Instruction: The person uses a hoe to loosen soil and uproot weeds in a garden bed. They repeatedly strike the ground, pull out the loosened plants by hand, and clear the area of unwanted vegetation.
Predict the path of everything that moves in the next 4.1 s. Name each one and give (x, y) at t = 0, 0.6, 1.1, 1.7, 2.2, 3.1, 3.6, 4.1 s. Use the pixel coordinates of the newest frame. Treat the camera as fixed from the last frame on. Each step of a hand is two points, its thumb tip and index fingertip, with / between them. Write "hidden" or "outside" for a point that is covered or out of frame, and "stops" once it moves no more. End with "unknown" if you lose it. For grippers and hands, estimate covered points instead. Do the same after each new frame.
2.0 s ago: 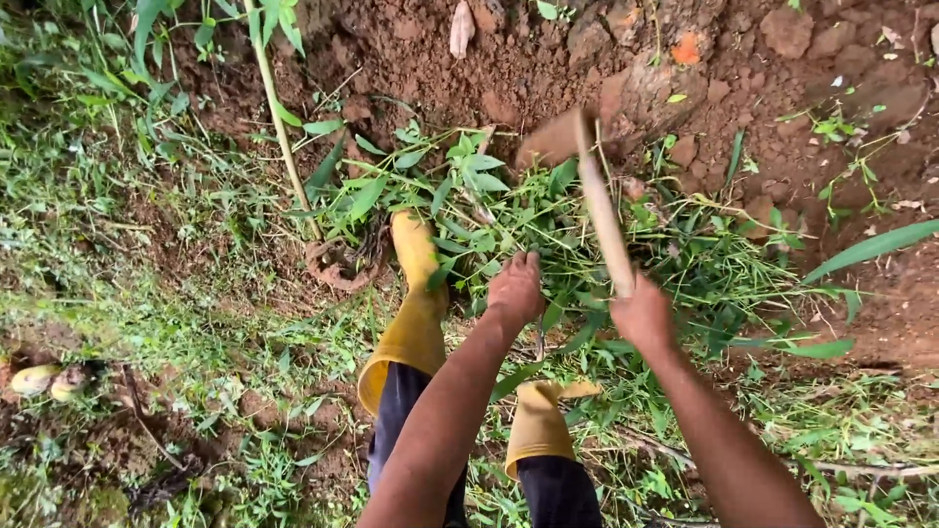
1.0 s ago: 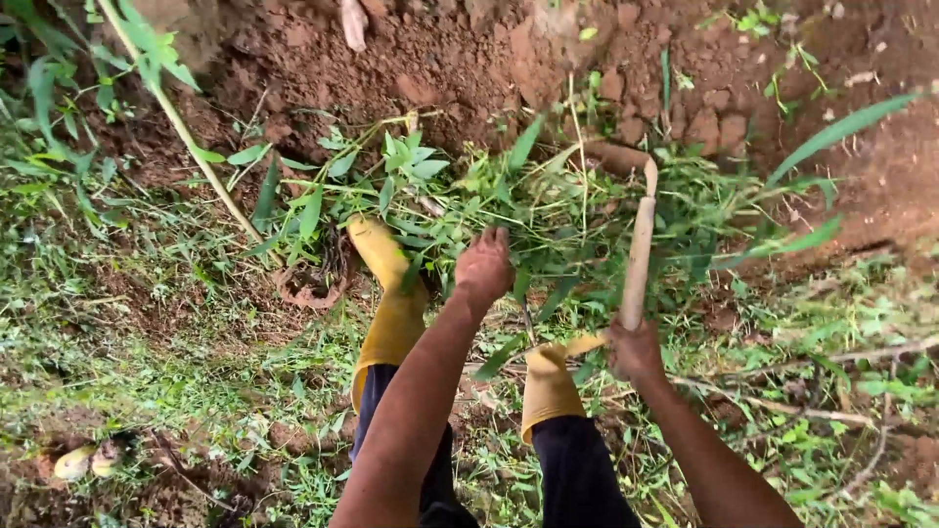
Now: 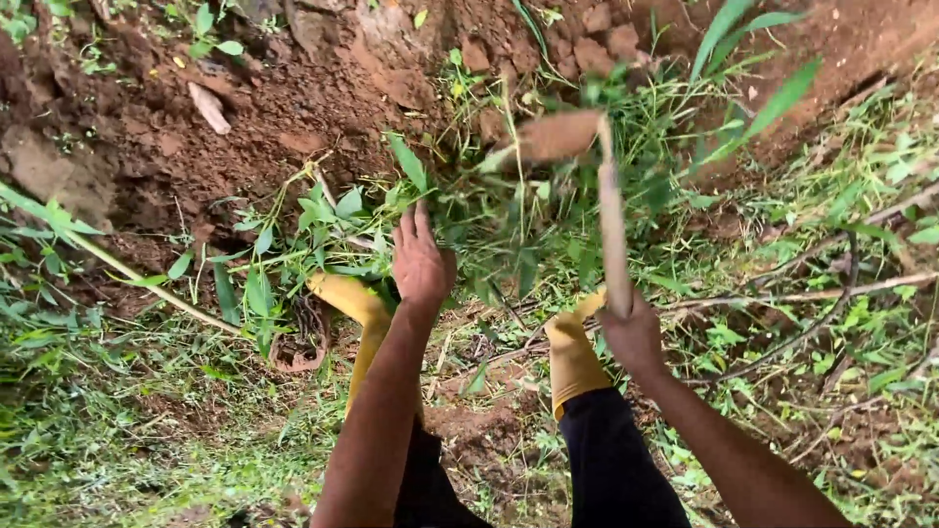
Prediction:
short hoe with wooden handle: (609, 198) (610, 235) (688, 143) (677, 143) (635, 209) (627, 269) (652, 214) (703, 236)
bunch of uprooted weeds: (491, 213) (540, 226) (556, 230) (576, 232) (582, 239) (571, 279) (578, 269) (580, 273)
left hand: (418, 261)/(421, 201) (494, 254)/(516, 193) (542, 267)/(552, 232) (568, 281)/(591, 237) (572, 282)/(586, 248) (559, 327)/(568, 303) (568, 311)/(572, 295) (564, 321)/(574, 302)
right hand: (600, 310)/(611, 298) (580, 321)/(585, 325) (626, 234)/(631, 232) (633, 228)/(652, 217) (625, 298)/(631, 291) (585, 346)/(593, 350) (604, 285)/(605, 284) (623, 282)/(628, 285)

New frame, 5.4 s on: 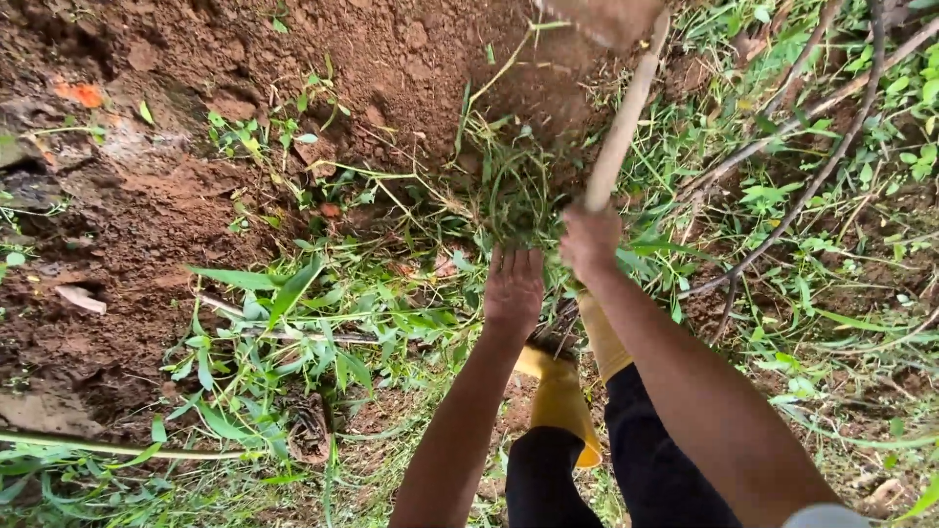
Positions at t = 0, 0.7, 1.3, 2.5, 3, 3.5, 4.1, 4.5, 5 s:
short hoe with wooden handle: (634, 100) (607, 145) (612, 138) (576, 169) (542, 257) (595, 273) (452, 187) (395, 108) (395, 157)
bunch of uprooted weeds: (516, 220) (504, 262) (503, 292) (512, 296) (513, 305) (494, 345) (450, 308) (450, 308) (424, 315)
left hand: (541, 279)/(535, 248) (520, 319)/(522, 305) (520, 356)/(519, 342) (547, 351)/(535, 347) (545, 369)/(536, 353) (510, 413)/(508, 400) (343, 333)/(285, 311) (353, 294)/(304, 265) (371, 319)/(362, 300)
right hand: (573, 208)/(579, 205) (548, 220)/(550, 218) (545, 235)/(562, 223) (546, 262)/(540, 267) (552, 349)/(560, 340) (586, 377)/(596, 366) (493, 308)/(504, 286) (434, 248)/(446, 222) (424, 273)/(436, 264)

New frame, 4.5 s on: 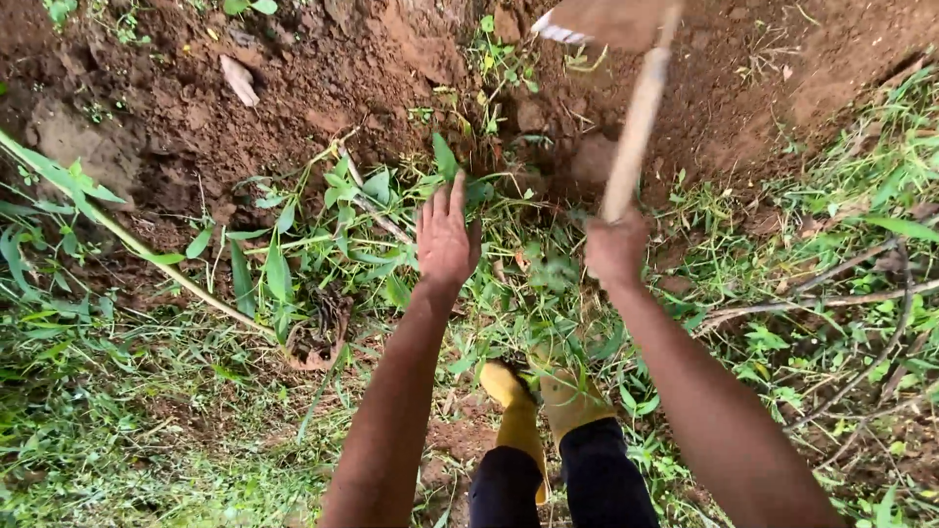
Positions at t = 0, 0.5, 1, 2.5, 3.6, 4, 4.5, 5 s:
short hoe with wooden handle: (646, 103) (603, 137) (566, 275) (534, 268) (556, 217) (497, 178) (520, 165) (497, 165)
bunch of uprooted weeds: (528, 279) (504, 278) (501, 306) (478, 307) stops
left hand: (478, 222)/(460, 174) (479, 251)/(467, 234) (467, 322)/(467, 315) (394, 328)/(382, 306) (425, 326)/(406, 300) (434, 318)/(415, 295) (447, 323)/(432, 301) (453, 327)/(435, 303)
right hand: (591, 219)/(605, 207) (554, 237)/(562, 237) (571, 374)/(580, 363) (523, 362)/(538, 352) (559, 316)/(571, 304) (529, 280)/(540, 258) (500, 256)/(510, 239) (488, 253)/(498, 244)

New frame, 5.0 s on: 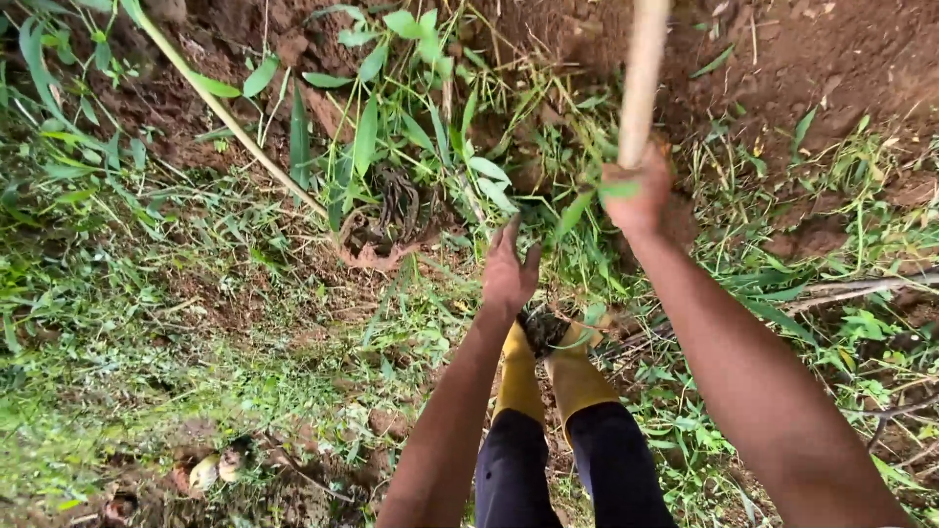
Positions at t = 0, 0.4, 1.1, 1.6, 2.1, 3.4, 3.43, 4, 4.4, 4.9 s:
short hoe with wooden handle: (647, 37) (621, 227) (782, 85) (764, 88) (718, 99) (646, 318) (651, 316) (777, 157) (869, 172) (797, 232)
bunch of uprooted weeds: (558, 235) (563, 252) (551, 227) (529, 242) (529, 252) (564, 295) (567, 298) (596, 291) (620, 289) (615, 302)
left hand: (540, 240)/(518, 211) (543, 237)/(514, 213) (569, 231)/(564, 224) (545, 246)/(545, 254) (529, 278)/(527, 282) (582, 332)/(585, 323) (587, 333)/(585, 331) (639, 305)/(624, 331) (668, 303)/(652, 328) (666, 313)/(656, 328)
right hand: (599, 158)/(613, 149) (634, 326)/(648, 314) (673, 214)/(688, 198) (650, 200)/(662, 196) (652, 226)/(661, 220) (654, 412)/(673, 420) (661, 405)/(676, 408) (750, 262)/(761, 257) (775, 265)/(781, 270) (764, 309)/(741, 321)

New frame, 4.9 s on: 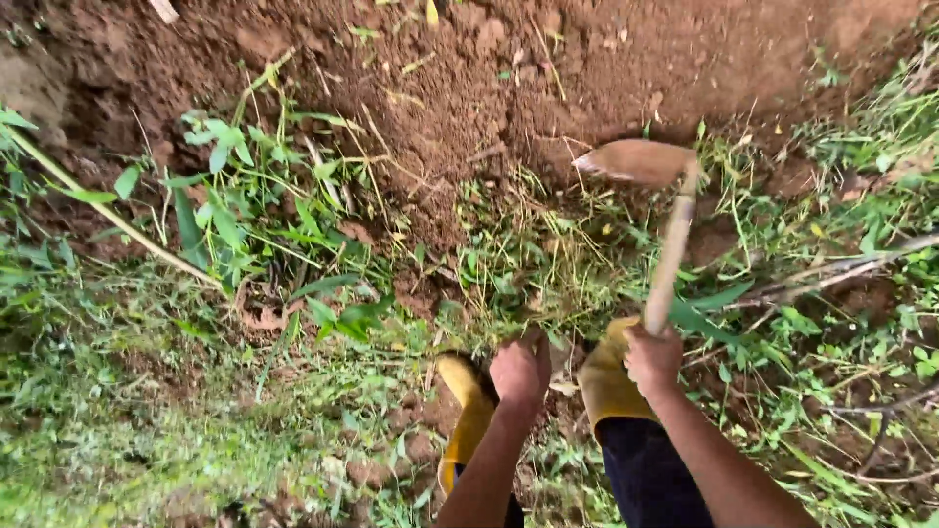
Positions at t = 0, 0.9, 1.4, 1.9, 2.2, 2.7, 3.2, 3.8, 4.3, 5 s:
short hoe with wooden handle: (676, 235) (594, 270) (609, 267) (596, 295) (589, 251) (677, 226) (639, 215) (555, 222) (572, 275) (616, 276)
bunch of uprooted weeds: (528, 326) (454, 347) (430, 362) (472, 338) (470, 311) (457, 289) (455, 292) (460, 284) (453, 293) (456, 300)
left hand: (545, 334)/(543, 350) (465, 390)/(456, 380) (444, 388)/(435, 400) (484, 343)/(483, 363) (480, 326)/(478, 329) (463, 308)/(461, 309) (459, 317)/(458, 314) (471, 303)/(465, 305) (452, 314)/(449, 314) (454, 317)/(451, 328)
right hand: (661, 315)/(642, 330) (535, 348)/(543, 348) (534, 321)/(542, 319) (552, 366)/(561, 364) (546, 325)/(553, 322) (598, 268)/(620, 256) (572, 261)/(588, 255) (532, 301)/(538, 296) (581, 368)/(593, 355) (584, 345)/(590, 350)

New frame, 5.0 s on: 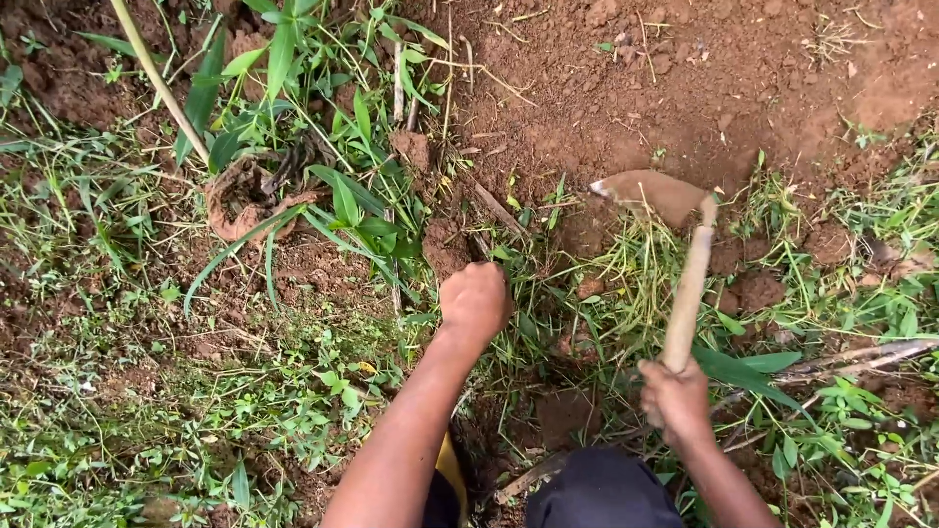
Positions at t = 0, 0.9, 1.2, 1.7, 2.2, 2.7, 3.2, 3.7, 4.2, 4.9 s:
short hoe with wooden handle: (695, 267) (741, 243) (646, 294) (633, 333) (636, 290) (597, 270) (584, 258) (577, 268) (668, 284) (641, 256)
bunch of uprooted weeds: (496, 271) (484, 277) (489, 274) (487, 274) (483, 277) (486, 277) (480, 279) (479, 281) stops
left hand: (487, 293)/(478, 310) (470, 305)/(472, 307) (482, 299)/(479, 314) (506, 307)/(496, 271) (505, 309)/(487, 288) (508, 305)/(483, 300) (499, 303)/(480, 298) (499, 306)/(478, 297) (480, 318)/(473, 303) (495, 316)/(476, 307)
right hand: (642, 364)/(650, 369) (650, 324)/(660, 317) (603, 378)/(611, 382) (626, 429)/(643, 406) (602, 364)/(612, 357) (582, 351)/(586, 344) (574, 345)/(581, 332) (563, 357)/(570, 345) (618, 365)/(627, 362) (589, 326)/(598, 317)

